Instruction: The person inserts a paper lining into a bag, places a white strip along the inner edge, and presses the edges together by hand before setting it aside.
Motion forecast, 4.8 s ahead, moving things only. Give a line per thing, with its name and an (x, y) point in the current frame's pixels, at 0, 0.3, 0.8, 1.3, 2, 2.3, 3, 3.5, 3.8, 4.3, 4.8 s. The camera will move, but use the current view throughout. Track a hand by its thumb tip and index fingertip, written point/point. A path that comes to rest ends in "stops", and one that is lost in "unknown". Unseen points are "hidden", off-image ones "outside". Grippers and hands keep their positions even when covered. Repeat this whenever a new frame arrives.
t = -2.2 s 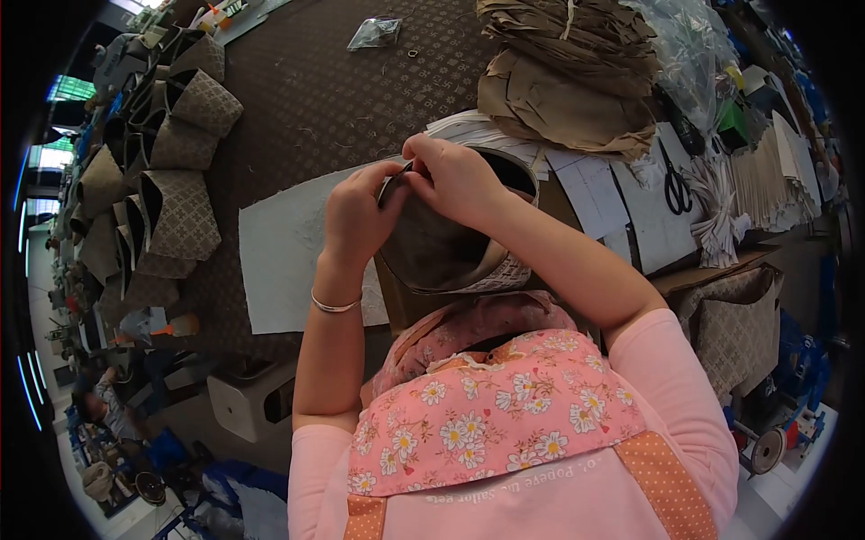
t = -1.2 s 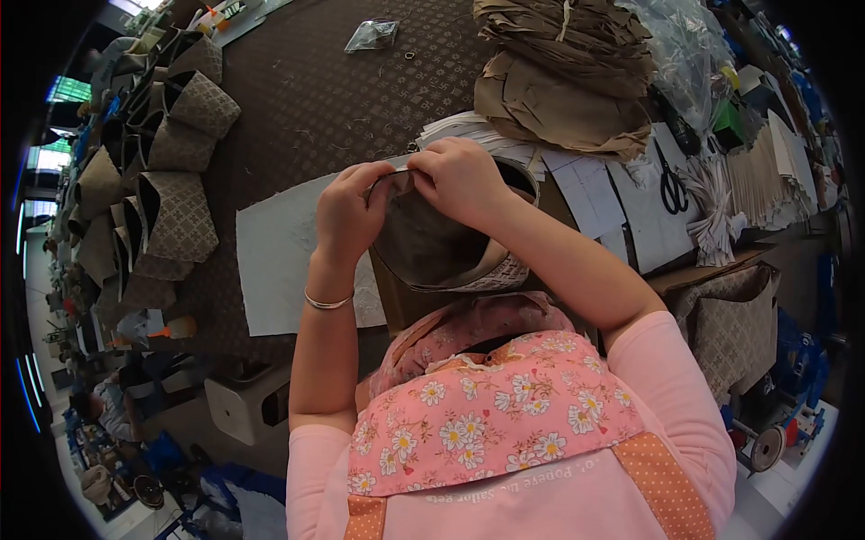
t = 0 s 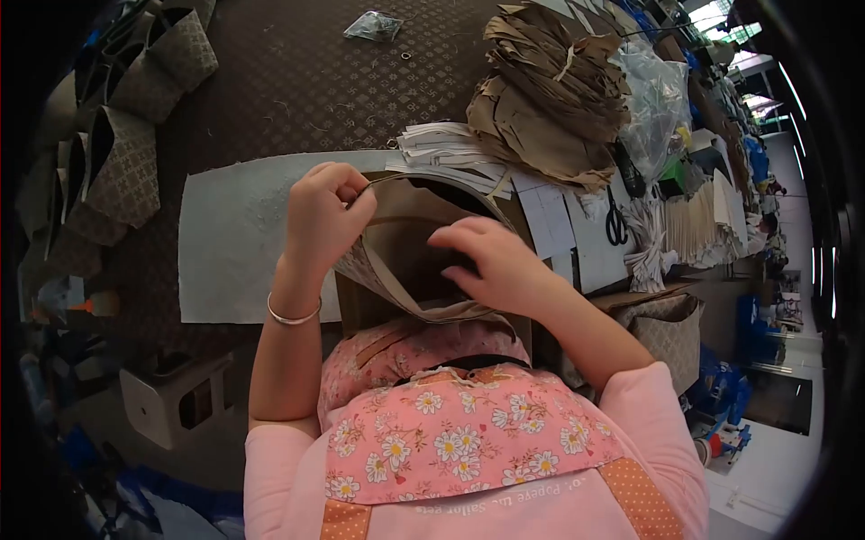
patterned beige bag with brown lining: (419, 247) (412, 241) (412, 233) (410, 232) (404, 235) (400, 235) (397, 240) (397, 242) (408, 236) (404, 237) (365, 168)
left hand: (365, 190)/(360, 193) (342, 159)/(348, 149) (350, 160)/(364, 148) (346, 161)/(363, 148) (342, 162)/(356, 150) (339, 164)/(353, 153) (342, 169)/(357, 151) (339, 176)/(351, 162) (341, 182)/(354, 169) (338, 169)/(322, 143) (250, 204)/(256, 175)
right hand: (452, 274)/(435, 240) (521, 252)/(521, 220) (499, 215)/(505, 204) (486, 209)/(487, 201) (448, 197)/(452, 195) (428, 188)/(429, 182) (388, 172)/(386, 166) (368, 173)/(364, 164) (478, 195)/(474, 191) (378, 181)/(355, 149) (520, 94)/(459, 63)

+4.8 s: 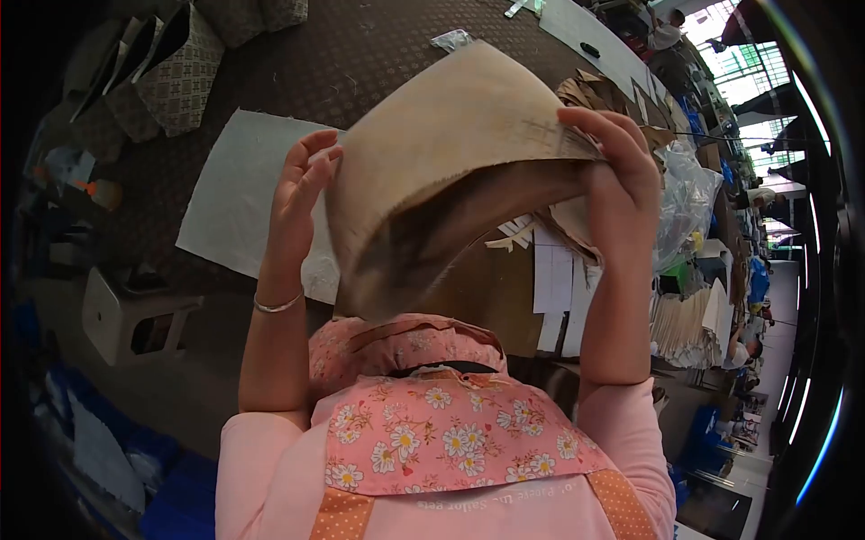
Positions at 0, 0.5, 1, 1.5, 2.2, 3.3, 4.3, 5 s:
patterned beige bag with brown lining: (446, 169) (462, 272) (474, 282) (467, 277) (465, 278) (464, 275) (462, 272) (458, 271)
left hand: (318, 155)/(327, 133) (431, 254)/(435, 216) (464, 243)/(472, 234) (450, 226)/(459, 225) (450, 229)/(451, 233) (437, 246)/(442, 250) (456, 222)/(453, 222) (456, 224)/(453, 221)
right hand: (599, 161)/(565, 117) (538, 295)/(536, 279) (538, 294)/(548, 284) (538, 291)/(548, 280) (536, 295)/(546, 282) (548, 277)/(554, 272) (539, 264)/(546, 267) (525, 247)/(525, 245)

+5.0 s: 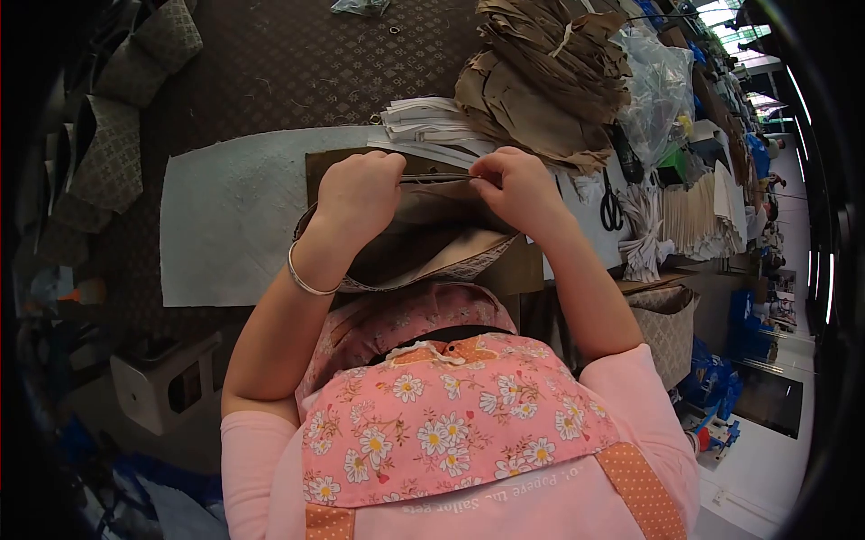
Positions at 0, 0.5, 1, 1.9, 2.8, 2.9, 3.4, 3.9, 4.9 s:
left hand: (392, 183)/(388, 181) (331, 198)/(350, 179) (346, 196)/(366, 173) (380, 172)/(387, 164) (397, 166)/(393, 165) (398, 168)/(395, 166) (393, 164)/(390, 162) (386, 178)/(390, 170) (390, 186)/(392, 180)
right hand: (479, 182)/(480, 178) (459, 173)/(454, 166) (440, 166)/(429, 164) (436, 169)/(417, 163) (421, 172)/(415, 168) (420, 177)/(417, 173) (424, 194)/(422, 187) (425, 176)/(420, 163) (425, 187)/(416, 179)

